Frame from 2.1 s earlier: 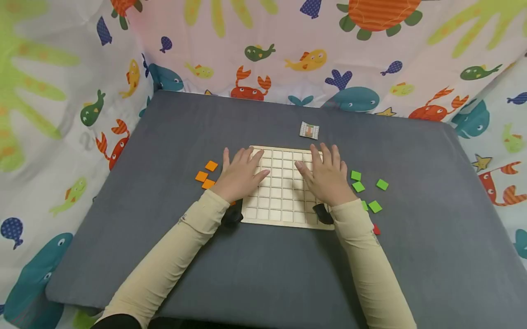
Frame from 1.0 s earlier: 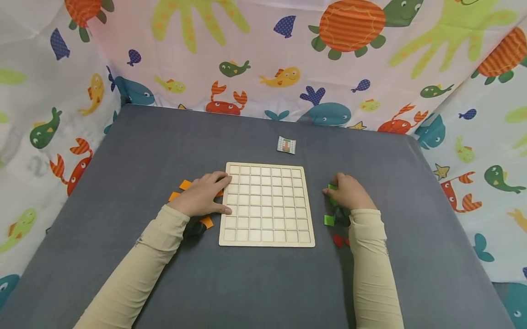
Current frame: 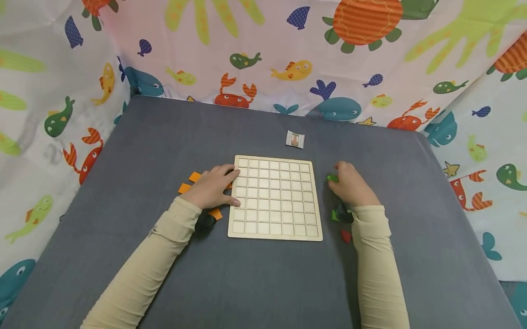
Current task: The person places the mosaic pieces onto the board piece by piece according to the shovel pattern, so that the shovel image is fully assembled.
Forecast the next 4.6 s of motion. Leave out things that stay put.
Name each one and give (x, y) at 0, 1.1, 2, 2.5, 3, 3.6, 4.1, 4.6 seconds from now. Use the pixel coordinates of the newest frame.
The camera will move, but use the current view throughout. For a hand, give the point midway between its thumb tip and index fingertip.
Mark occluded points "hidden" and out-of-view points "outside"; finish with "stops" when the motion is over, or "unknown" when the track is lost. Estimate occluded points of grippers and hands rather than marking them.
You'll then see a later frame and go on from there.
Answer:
green square tile: (333, 178) (275, 162) (264, 163) stops
right hand: (334, 174) (275, 163) (263, 166) (262, 167) (264, 166) (307, 175) (348, 187) (367, 194)

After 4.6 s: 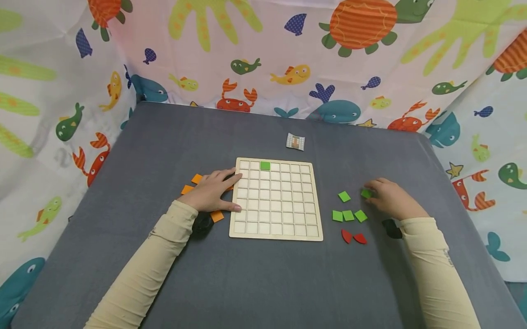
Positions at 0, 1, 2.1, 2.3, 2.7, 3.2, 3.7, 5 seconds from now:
green square tile: (366, 194) (365, 193) (352, 179) (345, 171) (328, 161) (307, 155) (288, 157) (273, 166)
right hand: (366, 195) (365, 194) (352, 182) (346, 175) (328, 165) (308, 159) (290, 161) (274, 168)

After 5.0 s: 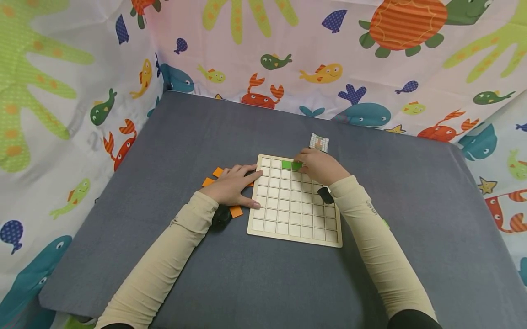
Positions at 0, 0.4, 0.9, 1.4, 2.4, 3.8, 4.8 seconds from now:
green square tile: (368, 204) (368, 204) (368, 204) (368, 204) (368, 203) (364, 195) (329, 164)
right hand: (297, 168) (298, 168) (300, 168) (333, 178) (366, 206) (365, 197) (330, 165)

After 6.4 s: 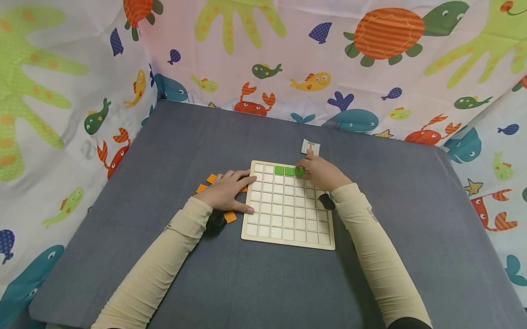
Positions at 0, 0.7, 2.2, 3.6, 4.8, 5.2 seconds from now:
orange square tile: (212, 178) (212, 178) (212, 178) (213, 178) (216, 173) (236, 166)
left hand: (258, 192) (259, 193) (259, 192) (219, 180) (223, 174) (242, 168)
right hand: (300, 173) (301, 175) (324, 192) stops

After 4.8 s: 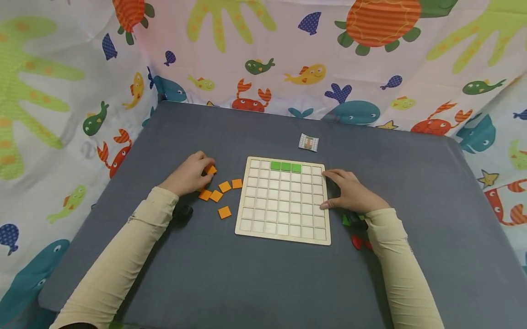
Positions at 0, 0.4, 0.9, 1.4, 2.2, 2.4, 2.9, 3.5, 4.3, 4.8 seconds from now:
orange square tile: (212, 170) (231, 163) (258, 164) (279, 170) (286, 176) stops
orange square tile: (205, 195) (205, 195) (205, 195) (205, 195) (205, 195) (205, 195) (205, 195) (202, 191) (199, 186) (197, 187)
left hand: (218, 171) (236, 164) (264, 166) (285, 174) (291, 180) (292, 179) (291, 177) (257, 167) (203, 185) (202, 186)

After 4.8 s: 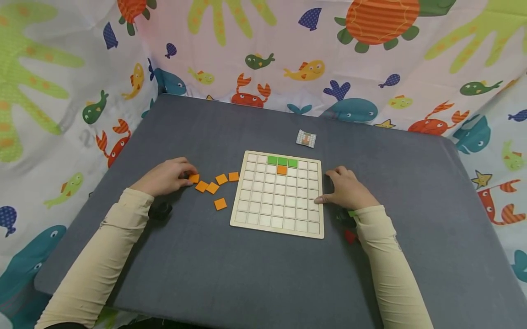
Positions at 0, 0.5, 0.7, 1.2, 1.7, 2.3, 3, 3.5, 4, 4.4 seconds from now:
orange square tile: (194, 178) (203, 174) (210, 173) (241, 171) (268, 173) (280, 178) stops
left hand: (199, 179) (207, 176) (215, 176) (245, 173) (267, 178) (278, 182) (282, 183) (274, 181) (228, 185) (212, 187)

